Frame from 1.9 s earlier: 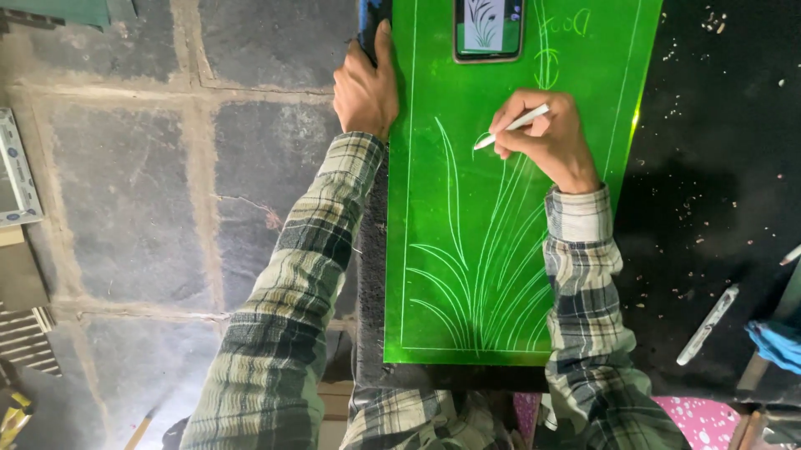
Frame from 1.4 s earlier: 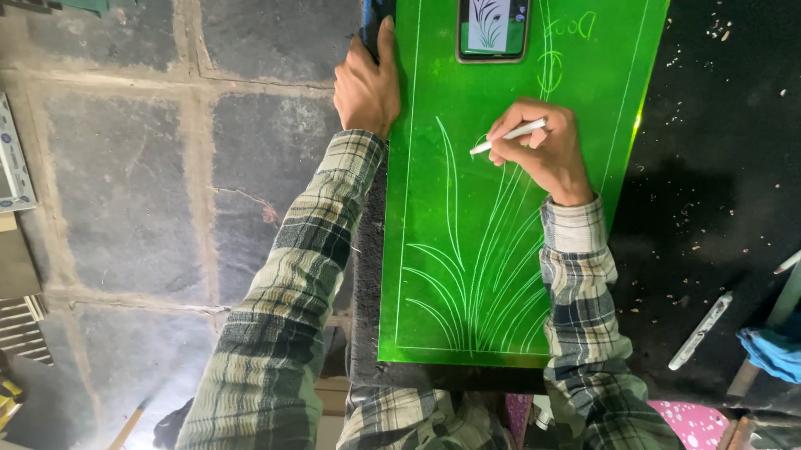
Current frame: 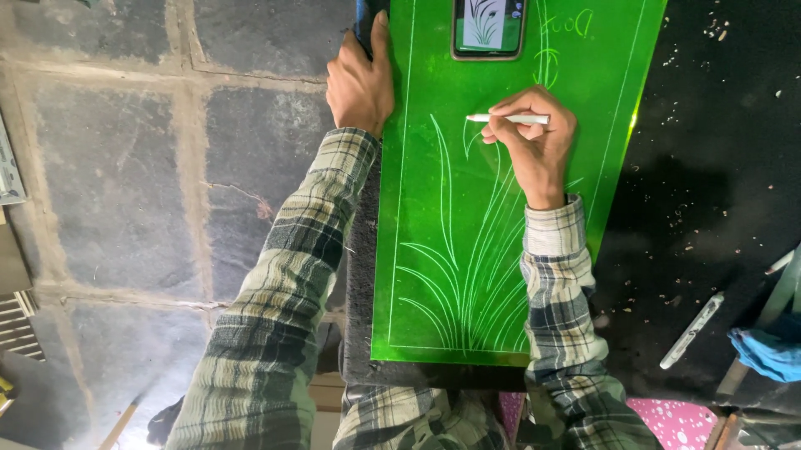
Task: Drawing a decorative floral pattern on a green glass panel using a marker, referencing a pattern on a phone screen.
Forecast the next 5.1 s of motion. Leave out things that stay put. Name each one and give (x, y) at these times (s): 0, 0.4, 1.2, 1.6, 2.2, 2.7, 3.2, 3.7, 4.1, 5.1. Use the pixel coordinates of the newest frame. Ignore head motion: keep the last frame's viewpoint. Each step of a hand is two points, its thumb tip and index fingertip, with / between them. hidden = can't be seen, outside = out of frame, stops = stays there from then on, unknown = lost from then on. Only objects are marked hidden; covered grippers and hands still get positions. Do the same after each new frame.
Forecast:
white marker pencil: (508, 119) (521, 114) (545, 135) (546, 170) (530, 218) (403, 436) (665, 119) (572, 16) (563, 59) (608, 223)
smartphone showing floral pattern: (488, 14) (488, 14) (488, 14) (488, 14) (488, 14) (488, 14) (488, 14) outside (494, 7) (497, 10)
left hand: (378, 20)/(373, 47) (377, 20)/(372, 47) (380, 23)/(376, 47) (383, 27)/(375, 54) (378, 29)/(375, 56) (388, 35)/(380, 63) (382, 25)/(373, 55) (387, 16)/(378, 53) (387, 16)/(378, 50) (388, 23)/(375, 53)
right hand: (491, 114)/(496, 113) (510, 107)/(511, 104) (538, 125)/(541, 123) (541, 160)/(544, 159) (525, 208)/(528, 209) (495, 331)/(498, 327) (637, 101)/(634, 88) (444, 66)/outside (440, 89)/(547, 29) (678, 216)/(604, 226)

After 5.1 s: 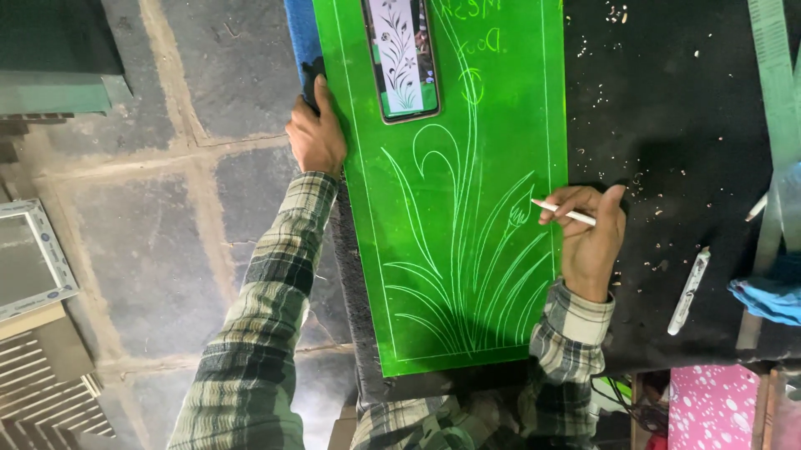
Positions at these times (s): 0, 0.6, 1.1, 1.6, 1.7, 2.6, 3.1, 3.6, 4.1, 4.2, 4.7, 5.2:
white marker pencil: (563, 211) (601, 187) (617, 183) (577, 136) (573, 135) (568, 130) (559, 119) (550, 124) (548, 125) (548, 126) (558, 143) (559, 130)
left hand: (320, 79)/(322, 104) (315, 77)/(321, 108) (314, 78)/(321, 107) (317, 77)/(317, 102) (316, 73)/(320, 101) (318, 70)/(317, 88) (313, 62)/(307, 82) (300, 14)/(308, 43) (300, 14)/(311, 47) (300, 15)/(311, 45) (296, 9)/(304, 39) (298, 5)/(308, 39)
right hand: (626, 192)/(562, 215) (582, 186)/(589, 179) (595, 180)/(599, 175) (560, 136)/(562, 131) (556, 134)/(557, 130) (553, 125)/(555, 121) (548, 112)/(548, 109) (539, 118)/(541, 112) (535, 121)/(537, 118) (535, 122)/(537, 118) (547, 136)/(548, 133) (549, 122)/(550, 119)

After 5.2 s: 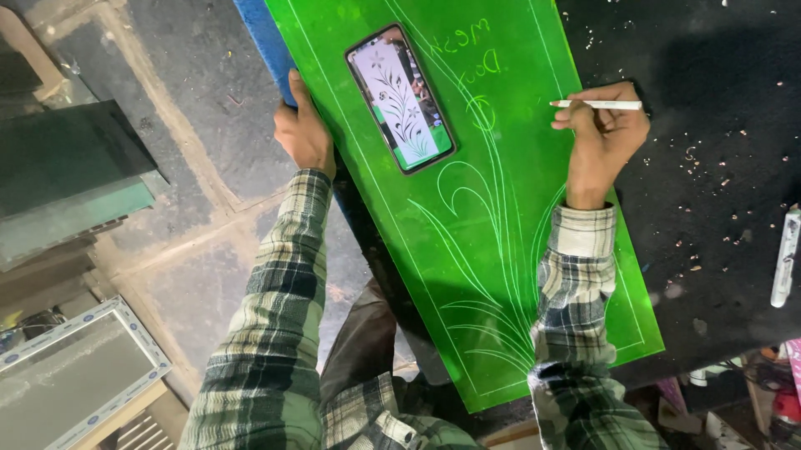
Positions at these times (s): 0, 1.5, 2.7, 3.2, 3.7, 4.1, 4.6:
white marker pencil: (596, 104) (605, 112) (610, 125) (604, 127) (588, 148) (561, 174) (536, 227)
left hand: (293, 72)/(312, 99) (291, 69)/(312, 96) (286, 66)/(308, 90) (286, 67)/(310, 93) (285, 56)/(307, 86) (272, 53)/(295, 78) (261, 39)/(276, 65)
right hand: (581, 99)/(581, 96) (592, 106)/(594, 101) (596, 117)/(598, 114) (593, 117)/(594, 114) (576, 141)/(574, 139) (549, 171)/(547, 169) (521, 220)/(521, 226)

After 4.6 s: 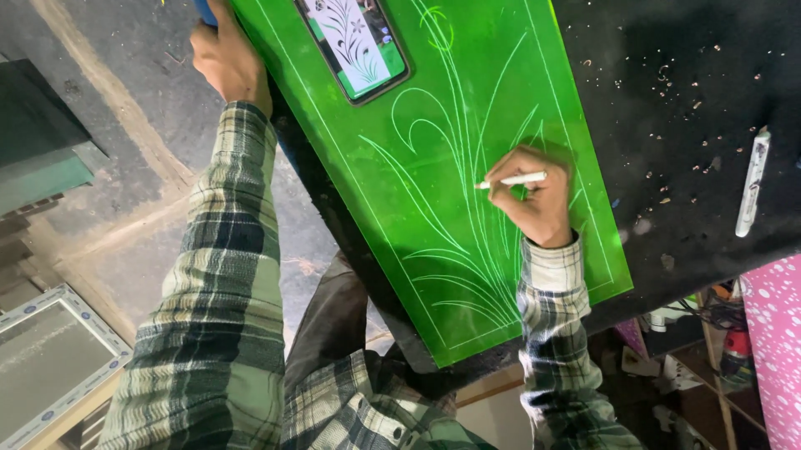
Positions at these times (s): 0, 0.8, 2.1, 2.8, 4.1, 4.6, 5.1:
white marker pencil: (512, 180) (563, 50) (553, 60) (547, 80) (530, 116) (522, 145) (517, 184)
left hand: outside/(230, 27) (214, 7)/(239, 42) (215, 2)/(243, 26) outside/(231, 15) stops
right hand: (497, 175)/(497, 180) (550, 44)/(550, 38) (541, 49)/(537, 48) (533, 72)/(533, 70) (516, 109)/(514, 108) (507, 138)/(508, 138) (506, 190)/(502, 192)

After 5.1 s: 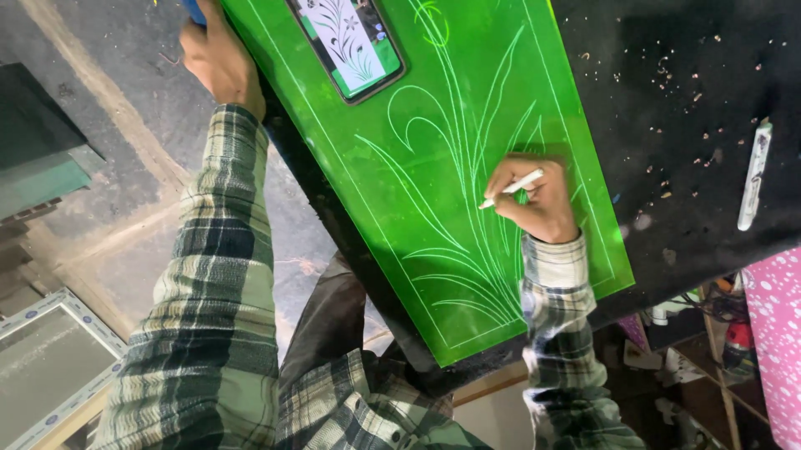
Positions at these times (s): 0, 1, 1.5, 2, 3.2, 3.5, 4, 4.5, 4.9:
white marker pencil: (512, 189) (564, 84) (565, 20) outside outside outside outside outside outside
left hand: outside/(221, 20) (236, 21)/(246, 47) (233, 19)/(243, 47) (233, 20)/(245, 46) (233, 17)/(246, 43) (233, 18)/(247, 46) (233, 18)/(248, 46) (231, 16)/(245, 44) (227, 16)/(240, 42)
right hand: (501, 195)/(497, 196) (543, 89)/(545, 81) (544, 28)/(546, 9) (522, 10)/outside outside outside outside outside outside

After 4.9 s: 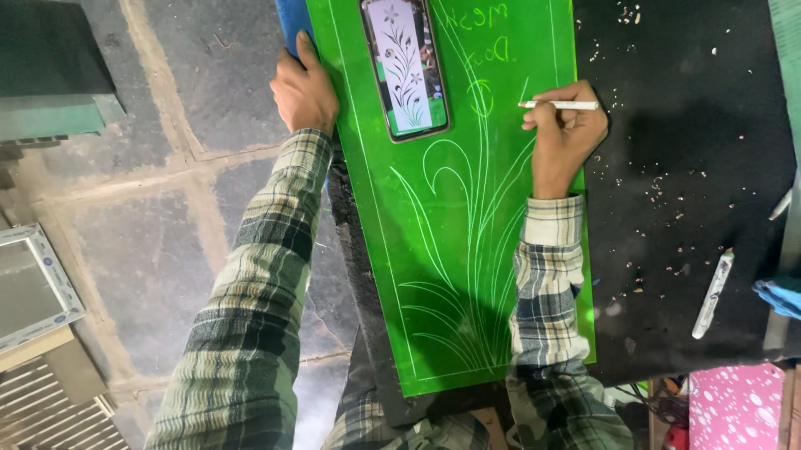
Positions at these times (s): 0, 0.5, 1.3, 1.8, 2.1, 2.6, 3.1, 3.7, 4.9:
white marker pencil: (559, 105) (548, 162) (523, 289) (544, 261) (586, 110) (576, 78) (573, 79) (562, 106) (528, 262)
left hand: (300, 33)/(301, 53) (297, 37)/(300, 54) (299, 60)/(301, 74) (305, 56)/(301, 71) (296, 44)/(297, 65) (296, 38)/(300, 61) (293, 38)/(298, 60) (290, 36)/(293, 58) (288, 50)/(290, 70)
right hand: (543, 99)/(543, 98) (532, 158)/(530, 156) (510, 281)/(506, 285) (523, 262)/(522, 261) (563, 105)/(573, 98) (559, 71)/(560, 71) (558, 73)/(558, 71) (550, 97)/(546, 99) (515, 252)/(512, 255)

